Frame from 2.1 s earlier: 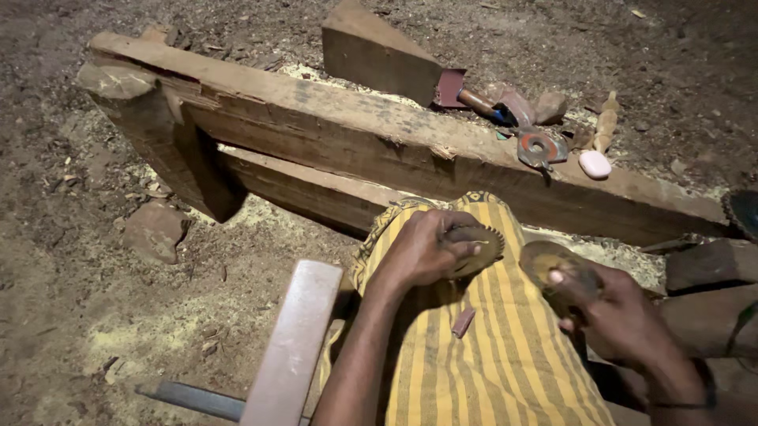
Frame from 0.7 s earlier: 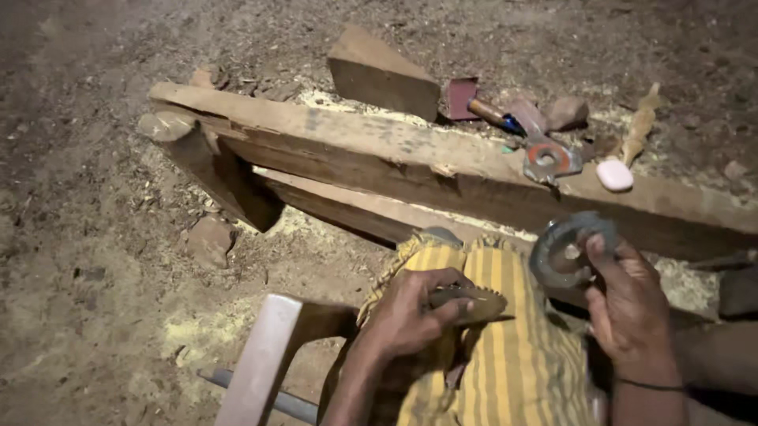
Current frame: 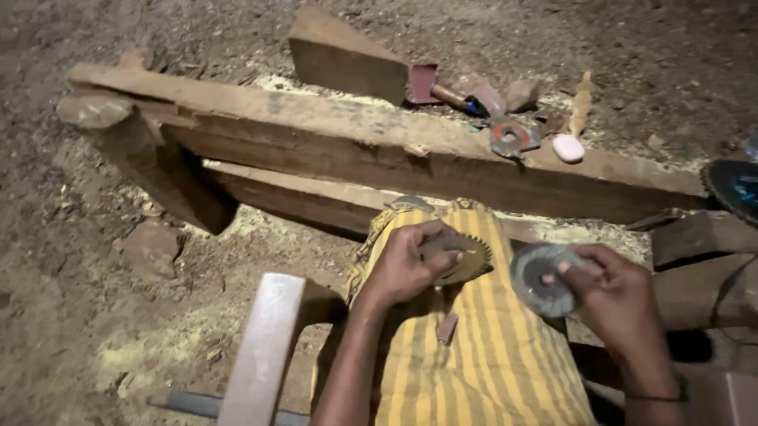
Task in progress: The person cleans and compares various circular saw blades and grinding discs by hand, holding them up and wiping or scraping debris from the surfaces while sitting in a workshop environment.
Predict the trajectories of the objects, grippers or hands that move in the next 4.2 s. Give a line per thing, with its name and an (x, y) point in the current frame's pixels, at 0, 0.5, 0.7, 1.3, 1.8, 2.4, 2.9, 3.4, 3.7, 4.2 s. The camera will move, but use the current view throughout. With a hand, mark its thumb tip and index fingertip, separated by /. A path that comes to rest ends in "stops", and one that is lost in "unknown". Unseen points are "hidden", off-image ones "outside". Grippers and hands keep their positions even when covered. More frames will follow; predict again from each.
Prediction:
toothed circular saw blade: (455, 258) (472, 262) (474, 260) (486, 267) (488, 263) (490, 267) (487, 265) (483, 262) stops
smooth-edged grey grinding disc: (548, 279) (580, 270) (611, 247) (587, 266) (569, 257) (561, 258) (557, 255) (553, 248) stops
left hand: (458, 257)/(459, 243) (481, 274)/(484, 254) (491, 266)/(489, 250) (510, 272)/(478, 268) (514, 270)/(478, 265) (511, 272)/(477, 261) (511, 268)/(475, 267) (508, 270)/(472, 266) stops
right hand: (562, 267)/(563, 255) (574, 277)/(572, 283) (605, 269)/(590, 233) (598, 256)/(585, 239) (553, 237)/(575, 217) (542, 237)/(564, 220) (539, 229)/(561, 217) (542, 231)/(561, 219) (541, 228)/(567, 217) (539, 233)/(560, 221)

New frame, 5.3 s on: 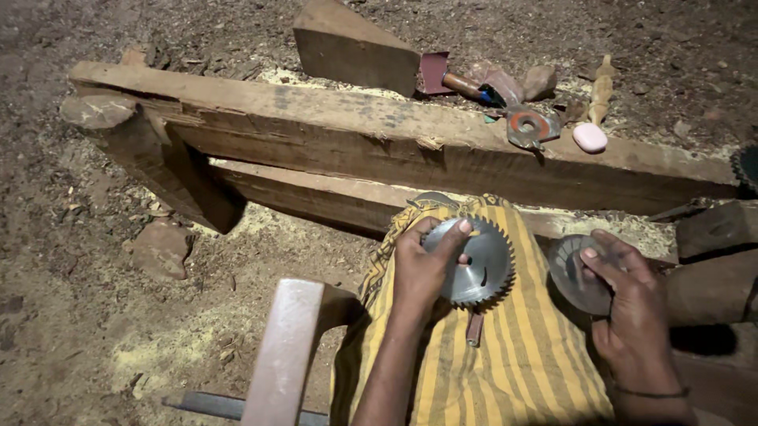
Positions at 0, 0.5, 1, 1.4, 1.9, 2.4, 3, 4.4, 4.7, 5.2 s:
toothed circular saw blade: (467, 259) (483, 272) (464, 232) (453, 199) (440, 276) (463, 244) (455, 226) (444, 258) (458, 272) (473, 283)
smooth-edged grey grinding disc: (587, 275) (581, 277) (598, 244) (539, 196) (426, 220) (418, 218) (271, 289) (319, 296) (330, 298) (330, 304)
left hand: (467, 225)/(465, 231) (505, 272)/(485, 264) (453, 200)/(446, 197) (419, 197)/(423, 146) (381, 211)/(417, 207) (366, 197)/(406, 191) (231, 258)/(254, 254) (297, 261)/(307, 242) (313, 267)/(319, 248) (366, 314)/(314, 246)
right hand: (588, 255)/(594, 233) (567, 257)/(588, 235) (617, 226)/(620, 200) (562, 191)/(565, 143) (470, 189)/(462, 151) (487, 191)/(464, 188) (491, 203)/(478, 199) (467, 225)/(457, 223) (471, 266)/(470, 232) (490, 261)/(483, 244)

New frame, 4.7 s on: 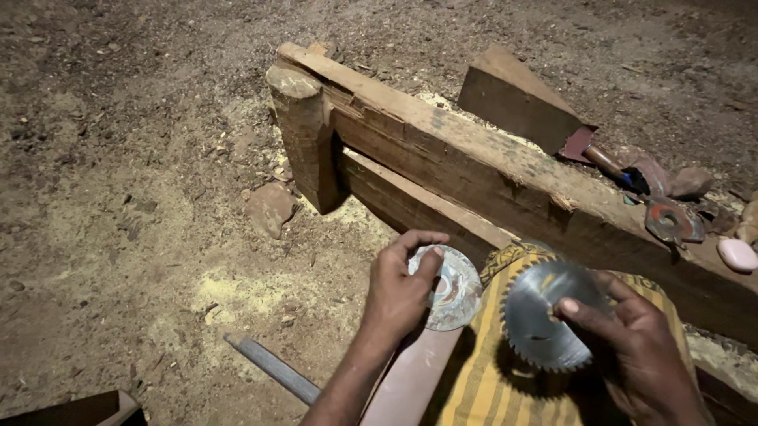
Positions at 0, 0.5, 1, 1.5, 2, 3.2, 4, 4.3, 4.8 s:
toothed circular saw blade: (554, 314) (565, 329) (568, 331) (566, 330) (566, 323) (575, 360) (592, 360) (596, 355) (593, 352)
smooth-edged grey grinding disc: (442, 286) (449, 288) (457, 293) (449, 295) (453, 300) (546, 291) (554, 312) (553, 313) (548, 311)
left hand: (438, 255)/(446, 243) (483, 307)/(448, 238) (459, 345)/(459, 251) (466, 300)/(437, 249) (435, 267)/(415, 272) (525, 332)/(517, 317) (519, 312)/(520, 278) (517, 308)/(516, 278) (511, 302)/(512, 273)
right hand: (573, 312)/(576, 283) (592, 315)/(587, 299) (583, 312)/(587, 300) (578, 308)/(581, 296) (573, 313)/(585, 307) (592, 312)/(581, 320) (608, 320)/(596, 324) (616, 313)/(591, 317) (618, 317)/(595, 317)

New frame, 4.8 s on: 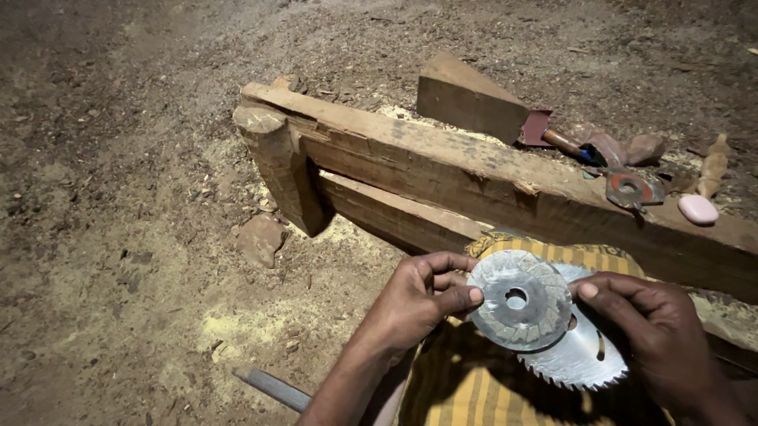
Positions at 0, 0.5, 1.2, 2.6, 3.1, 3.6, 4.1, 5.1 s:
toothed circular saw blade: (573, 331) (570, 338) (547, 345) (532, 332) (534, 336) (533, 340) (536, 344) (502, 336)
smooth-edged grey grinding disc: (518, 299) (517, 304) (452, 298) (420, 309) (421, 308) (418, 307) (421, 309) (426, 309)
left hand: (480, 298)/(480, 269) (479, 293)/(482, 270) (440, 254)/(453, 251) (456, 371)/(416, 263) (442, 366)/(423, 260) (445, 366)/(417, 259) (439, 366)/(419, 256) (457, 352)/(434, 271)
right hand: (589, 293)/(570, 296) (578, 307)/(571, 315) (552, 312)/(544, 321) (543, 325)/(546, 311) (547, 325)/(547, 297) (540, 334)/(545, 318) (541, 331)/(544, 307) (507, 328)/(511, 305)

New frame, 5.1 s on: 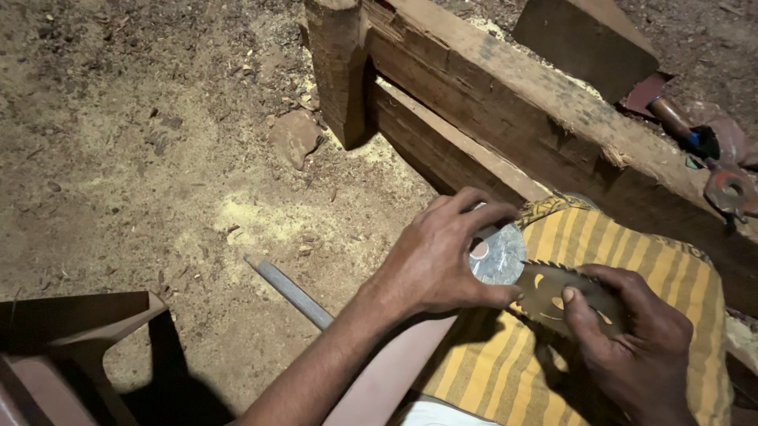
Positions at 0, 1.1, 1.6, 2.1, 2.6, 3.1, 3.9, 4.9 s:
toothed circular saw blade: (561, 302) (541, 319) (542, 320) (546, 316) stops
right hand: (571, 295)/(582, 274) (550, 293)/(558, 263) (546, 293)/(550, 269) (551, 287)/(555, 260) stops

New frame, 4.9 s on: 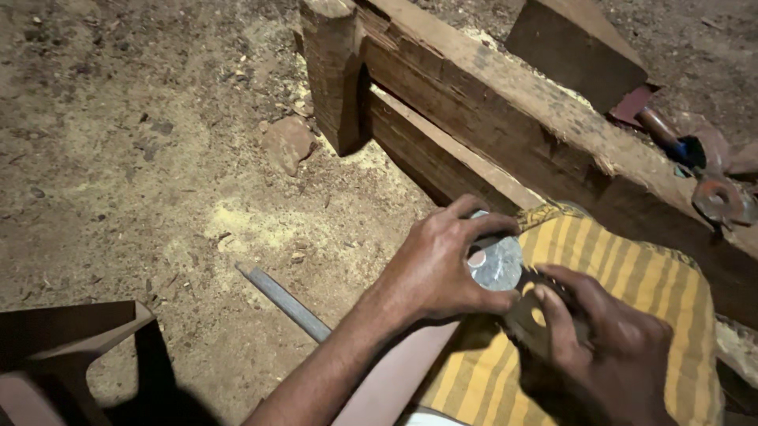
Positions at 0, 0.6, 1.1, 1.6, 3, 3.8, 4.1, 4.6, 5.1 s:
toothed circular saw blade: (540, 317) (549, 314) (556, 316) (546, 319) stops
right hand: (546, 292)/(547, 271) (561, 285)/(564, 261) (570, 289)/(580, 270) (555, 294)/(565, 275) (550, 293)/(559, 270) (549, 287)/(558, 268) (551, 290)/(554, 274) (549, 294)/(553, 270) (552, 293)/(559, 273)

